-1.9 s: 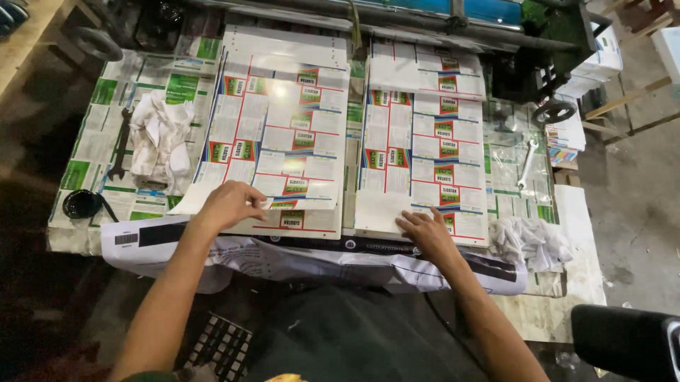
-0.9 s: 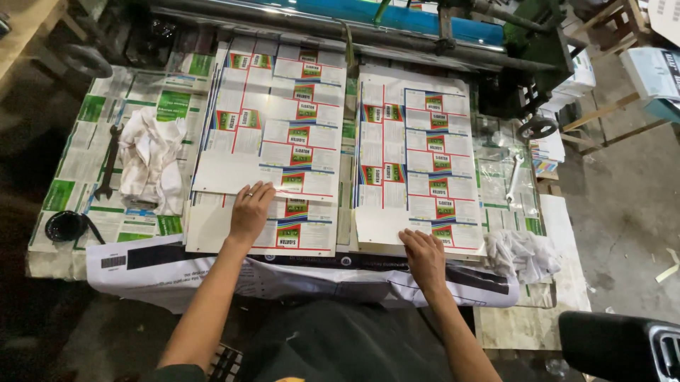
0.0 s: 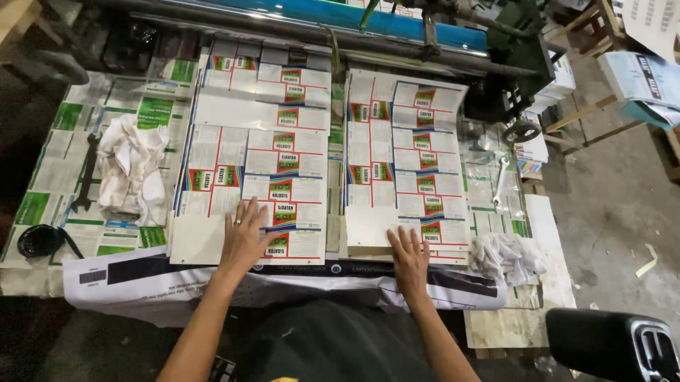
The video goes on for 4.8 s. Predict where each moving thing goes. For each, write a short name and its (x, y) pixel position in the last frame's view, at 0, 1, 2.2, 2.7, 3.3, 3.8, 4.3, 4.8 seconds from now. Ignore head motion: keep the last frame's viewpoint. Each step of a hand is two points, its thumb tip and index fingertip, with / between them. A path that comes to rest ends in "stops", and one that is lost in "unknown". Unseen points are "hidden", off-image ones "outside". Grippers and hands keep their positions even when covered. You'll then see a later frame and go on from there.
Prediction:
printed label sheet: (253, 180) (255, 167) (249, 134) (255, 111) (255, 82) (255, 82) hidden hidden
printed label sheet: hidden hidden (252, 238) (252, 238) (252, 238) (252, 238) (251, 169) (247, 157)
printed label sheet: (406, 159) (401, 119) (397, 82) hidden hidden hidden hidden hidden
printed label sheet: hidden (391, 218) (403, 169) (401, 144) (397, 159) (395, 132) (399, 117) (405, 97)
left hand: (275, 231)/(263, 205) (261, 248)/(262, 235) (258, 217)/(262, 200) (263, 183)/(265, 169) (270, 224)/(264, 199) (262, 270)/(265, 232) (257, 243)/(260, 225) (256, 245)/(264, 222)
right hand: (394, 251)/(390, 230) (389, 182)/(386, 166) (398, 242)/(400, 240) (438, 205)/(433, 186) (393, 243)/(382, 221) (390, 203)/(384, 184) (379, 186)/(385, 161) (379, 261)/(375, 231)

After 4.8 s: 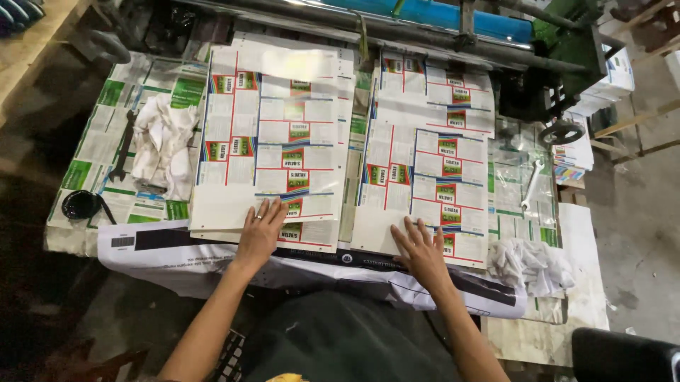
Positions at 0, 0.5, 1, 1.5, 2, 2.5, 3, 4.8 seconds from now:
printed label sheet: (270, 136) (277, 113) (287, 93) (289, 68) (289, 68) hidden hidden hidden
printed label sheet: (424, 189) (430, 168) (431, 138) (426, 163) (429, 138) (420, 132) (418, 120) hidden
printed label sheet: hidden (273, 169) (273, 169) (273, 169) (273, 169) (273, 169) (273, 169) (191, 200)
left hand: (275, 225)/(284, 203) (282, 193)/(290, 174) (292, 159)/(298, 142) (296, 190)/(290, 165) (283, 254)/(285, 218) (292, 267)/(288, 245) (257, 296)/(244, 280) (34, 333)/(87, 295)
right hand: (395, 257)/(394, 226) (415, 241)/(413, 234) (463, 211)/(456, 189) (415, 255)/(402, 229) (420, 218)/(409, 193) (408, 193)/(416, 170) (314, 159)/(313, 134) unknown

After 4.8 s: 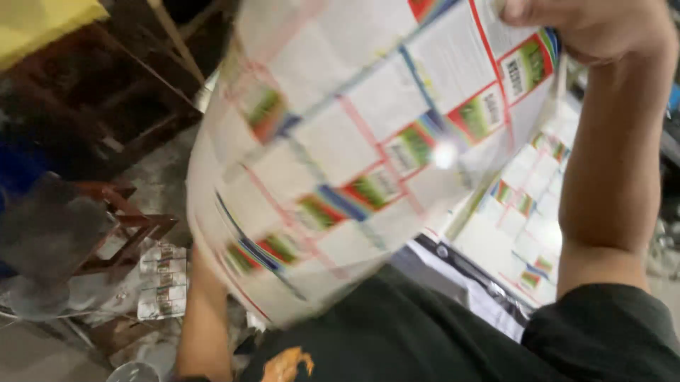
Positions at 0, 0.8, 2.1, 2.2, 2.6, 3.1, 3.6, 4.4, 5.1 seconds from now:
white cloth rag: outside outside outside outside outside outside outside (468, 275) (603, 305)
printed label sheet: (361, 149) (409, 167) (578, 310) (546, 291) (535, 273) (630, 310) (651, 295) (610, 279) (615, 265)
printed label sheet: hidden (328, 226) hidden hidden (418, 143) (549, 181) stops
left hand: (184, 188)/(224, 173) (324, 194)/(319, 180) unknown

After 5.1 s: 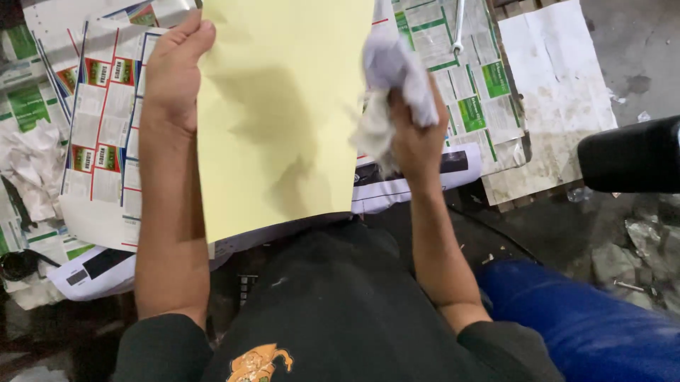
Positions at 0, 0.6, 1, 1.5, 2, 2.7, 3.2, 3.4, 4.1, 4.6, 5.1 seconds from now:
white cloth rag: (391, 98) (466, 127) (496, 140) stops
printed label sheet: (282, 106) (216, 112) (341, 74) (337, 78) (289, 91) (204, 132) (199, 134) (199, 133) (192, 132) (199, 98) (196, 66)
printed label sheet: (112, 127) (112, 127) (112, 127) (112, 127) (132, 178) (40, 217) (49, 182) (38, 157) (37, 83) outside outside
left hand: (214, 24)/(236, 9) (142, 18)/outside (417, 51)/(406, 8) (183, 198)/(147, 197) (180, 261)/(164, 280) (216, 258)/(187, 241) (211, 224)/(199, 198) (205, 201)/(191, 172) (181, 129)/(163, 96) (205, 222)/(175, 195) (203, 239)/(185, 207)
right hand: (373, 112)/(373, 85) (474, 107)/(473, 105) (431, 131)/(412, 116) (428, 112)/(444, 90) (408, 110)/(424, 85) (359, 184)/(338, 162) (354, 178)/(340, 162) (352, 178)/(339, 162) (351, 164)/(335, 146) (330, 172)/(326, 140) (315, 143)/(314, 105)

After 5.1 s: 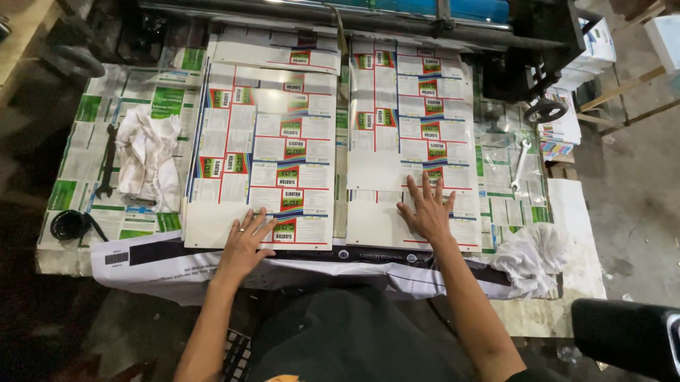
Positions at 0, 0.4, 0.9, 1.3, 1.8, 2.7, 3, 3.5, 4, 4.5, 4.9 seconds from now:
printed label sheet: (411, 117) (413, 101) (407, 72) (407, 72) hidden hidden hidden hidden hidden hidden hidden
printed label sheet: (263, 157) (263, 157) (252, 156) (258, 140) (260, 121) (266, 60) (266, 60) (266, 60) hidden hidden hidden
printed label sheet: (404, 221) (404, 221) (404, 221) (402, 171) (405, 166) (408, 155) (410, 154) (412, 134) (412, 118) (412, 113) (413, 95)
left hand: (272, 253)/(275, 219) (268, 245)/(272, 225) (252, 226)/(253, 202) (262, 231)/(268, 207) (267, 201)/(271, 179) (290, 184)/(285, 156) (279, 226)/(273, 204) (286, 248)/(276, 219) stops
right hand: (398, 206)/(409, 177) (397, 179)/(409, 150) (406, 252)/(407, 212) (416, 241)/(411, 225) (416, 245)/(412, 228) (410, 247)/(405, 222) (414, 233)/(404, 220) (395, 216)/(404, 191) (400, 176)/(402, 164) (400, 158)/(402, 155) (395, 154)/(397, 151)

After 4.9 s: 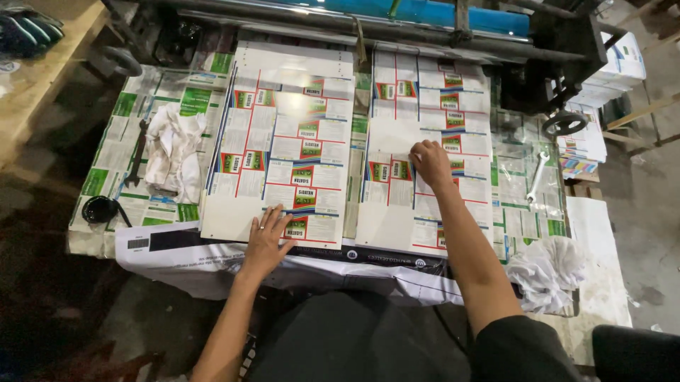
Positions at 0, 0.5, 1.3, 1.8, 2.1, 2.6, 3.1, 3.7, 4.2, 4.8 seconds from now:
printed label sheet: (430, 101) (431, 82) hidden hidden hidden hidden hidden hidden hidden hidden
printed label sheet: (282, 155) (279, 150) (272, 149) (293, 128) (295, 104) (293, 68) (293, 68) hidden hidden hidden
printed label sheet: (423, 204) (423, 204) (432, 159) (435, 161) (436, 155) (419, 144) (426, 117) (430, 105) (424, 74) (424, 74)
printed label sheet: hidden hidden hidden (281, 222) (281, 222) (281, 222) (281, 222) (280, 146) (287, 147) (286, 110)
printed label sheet: hidden hidden hidden hidden hidden hidden (405, 191) (405, 191) (405, 191) (396, 153)
left hand: (294, 245)/(289, 217) (280, 245)/(287, 222) (275, 221)/(275, 213) (279, 209)/(296, 191) (284, 178)/(298, 161) (299, 181)/(294, 156) (286, 250)/(292, 220) (275, 223)/(274, 217) (277, 236)/(291, 215) (286, 191)/(299, 173)
right hand: (410, 160)/(412, 157) (428, 254)/(430, 239) (446, 232)/(449, 229) (432, 253)/(425, 231) (437, 244)/(431, 224) (405, 252)/(414, 227) (408, 218)/(420, 191) (408, 191)/(424, 162) (419, 256)/(414, 224) (444, 253)/(434, 242)

